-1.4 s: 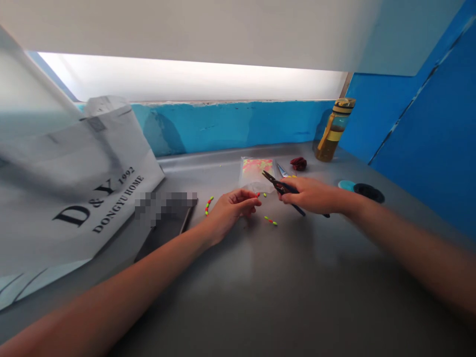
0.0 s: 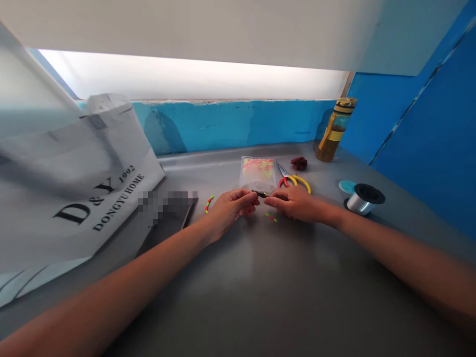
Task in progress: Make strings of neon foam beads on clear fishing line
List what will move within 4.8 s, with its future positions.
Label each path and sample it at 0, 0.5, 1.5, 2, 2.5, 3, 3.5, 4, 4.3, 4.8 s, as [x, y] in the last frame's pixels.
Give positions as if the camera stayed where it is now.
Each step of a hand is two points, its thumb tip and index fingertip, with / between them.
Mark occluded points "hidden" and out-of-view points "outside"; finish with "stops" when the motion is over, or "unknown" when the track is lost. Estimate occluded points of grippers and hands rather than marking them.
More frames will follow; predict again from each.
left hand: [259, 196]/[257, 202] [260, 197]/[259, 202] [264, 201]/[261, 206] [265, 208]/[266, 205] [265, 212]/[268, 203] [241, 202]/[251, 196] [244, 205]/[251, 203] [248, 205]/[251, 209] [250, 209]/[252, 213] [258, 200]/[256, 198]
right hand: [264, 203]/[276, 212] [265, 199]/[276, 211] stops

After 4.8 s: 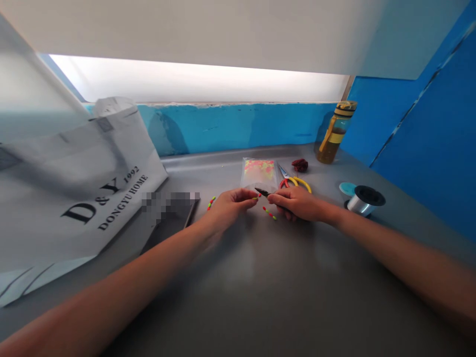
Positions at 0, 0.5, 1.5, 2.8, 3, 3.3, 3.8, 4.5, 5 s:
blue-handled pliers: [266, 194] [266, 197] [265, 200] [266, 201] [266, 200] [266, 200] [273, 212] [262, 236] [262, 236]
left hand: [259, 201]/[257, 199] [251, 193]/[252, 187] [251, 191]/[250, 188] [255, 194]/[256, 194] [254, 194]/[257, 194] [254, 194]/[256, 193] [251, 190]/[250, 190] [251, 187]/[251, 187] [245, 185]/[248, 184]
right hand: [268, 199]/[277, 211] [267, 203]/[279, 215] [267, 207]/[278, 218] [267, 207]/[279, 219] [266, 206]/[278, 217] [264, 207]/[273, 216] [261, 229]/[270, 213] [268, 209]/[270, 209] [265, 219]/[268, 222]

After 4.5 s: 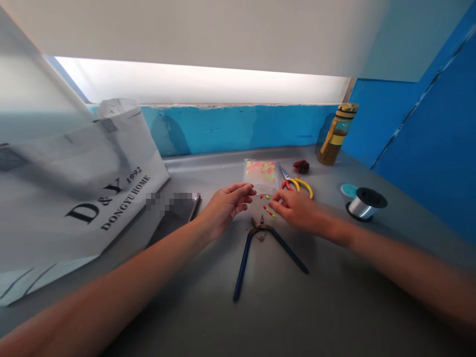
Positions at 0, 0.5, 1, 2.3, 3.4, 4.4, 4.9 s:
string of neon foam beads: [268, 210] [265, 206] [265, 208] [265, 206] [262, 199] [259, 197] [263, 201]
left hand: [252, 189]/[252, 189] [247, 187]/[250, 185] [268, 206]/[268, 206] [268, 208]/[267, 209] [263, 201]/[264, 201] stops
right hand: [269, 210]/[271, 211] [267, 220]/[269, 224] [265, 213]/[278, 223] [268, 212]/[274, 221] [355, 203]/[337, 188] [317, 189]/[312, 185] [265, 204]/[263, 218]

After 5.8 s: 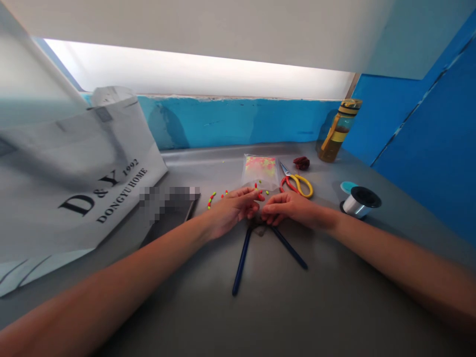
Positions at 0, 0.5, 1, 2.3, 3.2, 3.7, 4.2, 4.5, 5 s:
string of neon foam beads: [260, 197] [258, 197] [258, 199] [265, 206] [273, 220] [273, 221] stops
left hand: [262, 194]/[261, 199] [259, 192]/[257, 193] [258, 191]/[257, 192] [266, 199]/[264, 205] [261, 194]/[259, 195] [257, 190]/[257, 189] [256, 190]/[257, 187] [255, 190]/[255, 187] [259, 194]/[261, 186]
right hand: [262, 211]/[263, 216] [266, 220]/[265, 223] [271, 227]/[268, 229] [266, 208]/[264, 212] [266, 215]/[265, 219] [268, 216]/[267, 220] [269, 216]/[267, 223] [270, 218]/[269, 224] [267, 211]/[265, 218]

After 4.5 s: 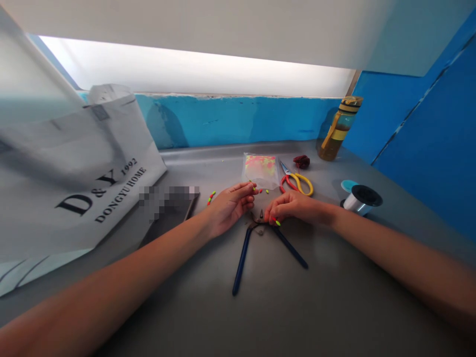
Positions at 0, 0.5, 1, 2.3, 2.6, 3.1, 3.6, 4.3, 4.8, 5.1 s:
string of neon foam beads: [274, 221] [272, 223] [270, 229] [272, 231] [274, 229] [276, 229] [272, 221] stops
left hand: [255, 189]/[255, 186] [259, 193]/[261, 185] [265, 202]/[265, 189] [270, 211]/[266, 207] [273, 218]/[269, 214] [274, 218]/[271, 219] [267, 201]/[267, 199] [263, 195]/[259, 197] [266, 200]/[265, 201] [267, 202]/[266, 202]
right hand: [271, 217]/[270, 223] [267, 210]/[265, 217] [269, 201]/[264, 200] [269, 194]/[272, 200] [271, 191]/[274, 197] [271, 191]/[273, 196] [265, 207]/[267, 211] [266, 201]/[269, 206] [269, 190]/[266, 200] [269, 196]/[265, 198]

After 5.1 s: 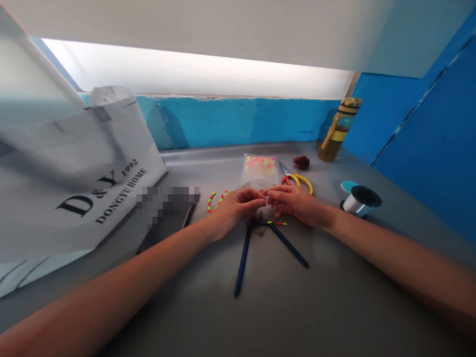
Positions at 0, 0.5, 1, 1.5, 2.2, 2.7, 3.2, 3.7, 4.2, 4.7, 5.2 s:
string of neon foam beads: [274, 223] [275, 222] [279, 224] [292, 223] [265, 208] [264, 206] [264, 204] [262, 204] [262, 210] stops
left hand: [267, 203]/[266, 203] [263, 199]/[267, 190] [260, 191]/[261, 186] [262, 194]/[260, 195] [266, 215]/[265, 218] [266, 204]/[264, 208] [268, 206]/[264, 209] [267, 210]/[265, 214] [266, 217]/[264, 224] [266, 219]/[266, 220] [267, 222]/[266, 216]
right hand: [269, 197]/[265, 199] [267, 197]/[266, 175] [263, 211]/[257, 206] [276, 210]/[266, 202] [272, 217]/[266, 219] [270, 220]/[274, 226] [272, 219]/[273, 227] [277, 217]/[272, 221] [266, 220]/[267, 214] [265, 217]/[266, 217] [265, 221]/[265, 223]

